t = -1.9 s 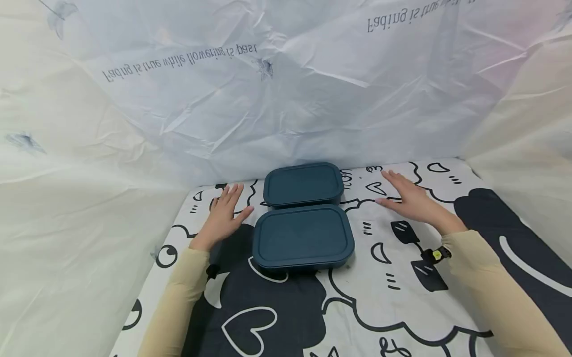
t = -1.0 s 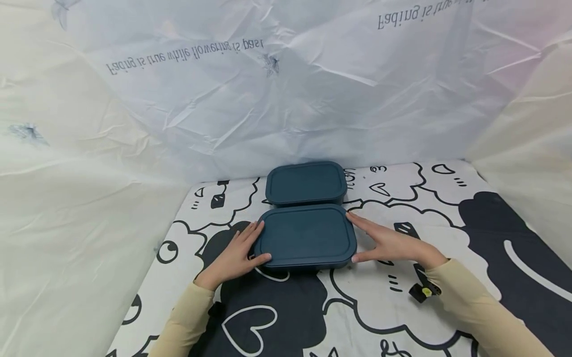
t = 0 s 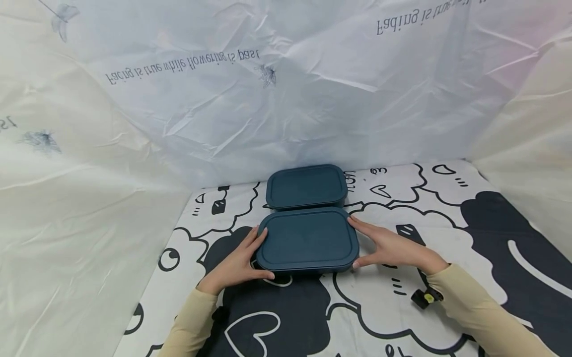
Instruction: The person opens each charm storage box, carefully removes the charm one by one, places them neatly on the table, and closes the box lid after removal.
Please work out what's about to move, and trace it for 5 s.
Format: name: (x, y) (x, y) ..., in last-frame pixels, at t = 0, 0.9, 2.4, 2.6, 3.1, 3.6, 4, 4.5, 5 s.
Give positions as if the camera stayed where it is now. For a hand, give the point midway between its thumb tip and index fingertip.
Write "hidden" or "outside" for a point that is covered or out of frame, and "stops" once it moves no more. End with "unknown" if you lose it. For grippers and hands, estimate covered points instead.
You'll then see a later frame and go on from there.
dark teal box lid: (307, 239) (307, 234) (304, 199) (304, 194) (300, 172) (293, 170) (280, 161) (245, 151) (221, 156)
right hand: (353, 242) (356, 235) (342, 163) (338, 160) (329, 168) (327, 160) (320, 154) (284, 171) (259, 176)

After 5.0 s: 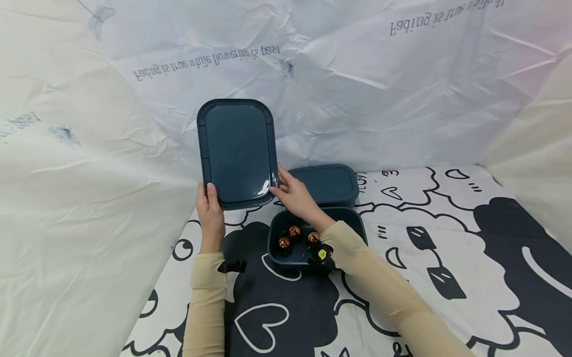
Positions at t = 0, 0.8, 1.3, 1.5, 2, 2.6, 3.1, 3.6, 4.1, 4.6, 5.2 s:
dark teal box lid: (238, 154) (234, 172) (238, 181) (238, 187) (243, 195) (245, 201) (245, 204) stops
left hand: (211, 177) (205, 185) (208, 189) (212, 194) (215, 201) (217, 208) (219, 212) (220, 211) (221, 211) stops
right hand: (274, 174) (263, 187) (262, 193) (261, 198) (259, 200) (258, 203) (256, 209) (254, 212) (257, 204) stops

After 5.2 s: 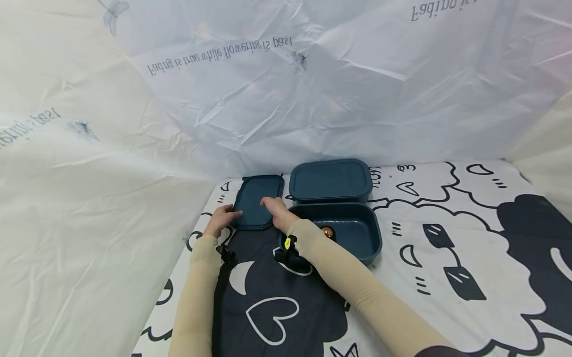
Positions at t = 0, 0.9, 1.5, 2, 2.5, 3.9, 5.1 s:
left hand: (236, 209) (235, 207) (238, 196) (251, 183) (279, 184) (300, 195) (301, 193)
right hand: (269, 201) (274, 201) (278, 193) (330, 167) (385, 167) (368, 187) (367, 186)

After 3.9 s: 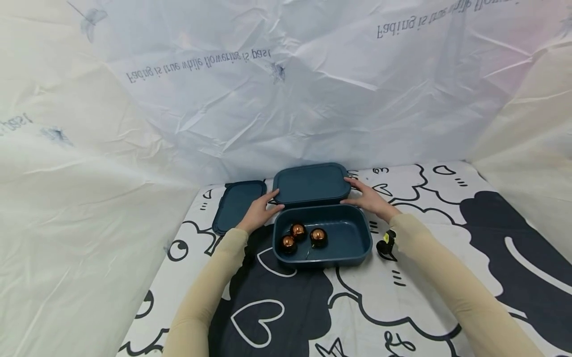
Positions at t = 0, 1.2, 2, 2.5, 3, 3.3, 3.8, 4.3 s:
dark teal box lid: (312, 183) (312, 183) (314, 163) (314, 152) (307, 152) (304, 156) (298, 166) (292, 172)
left hand: (282, 198) (283, 196) (281, 175) (276, 164) (266, 163) (261, 167) (254, 169) (246, 176)
right hand: (345, 189) (344, 188) (348, 166) (353, 152) (348, 152) (347, 156) (344, 167) (338, 172)

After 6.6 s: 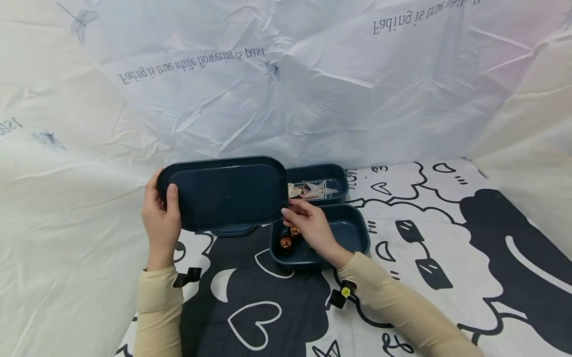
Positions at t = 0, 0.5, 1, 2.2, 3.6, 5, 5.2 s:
dark teal box lid: (223, 194) (216, 201) (196, 216) (214, 245) (221, 248) (223, 251) (223, 256)
left hand: (165, 177) (160, 182) (147, 198) (182, 227) (200, 242) unknown
right hand: (286, 206) (280, 209) (269, 221) (255, 269) (264, 270) stops

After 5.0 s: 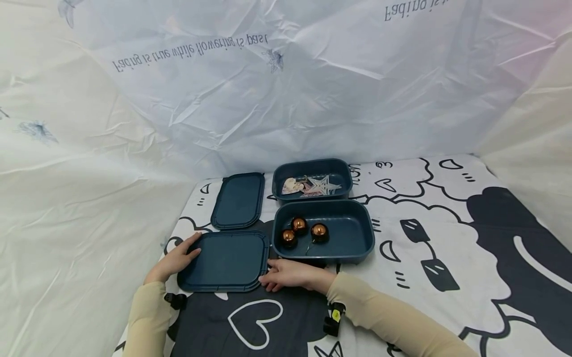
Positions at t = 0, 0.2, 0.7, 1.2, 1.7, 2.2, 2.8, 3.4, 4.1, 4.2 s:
right hand: (264, 271) (264, 271) (260, 261) (278, 212) (335, 167) (376, 146) (397, 139) (398, 141) (383, 145) (383, 145)

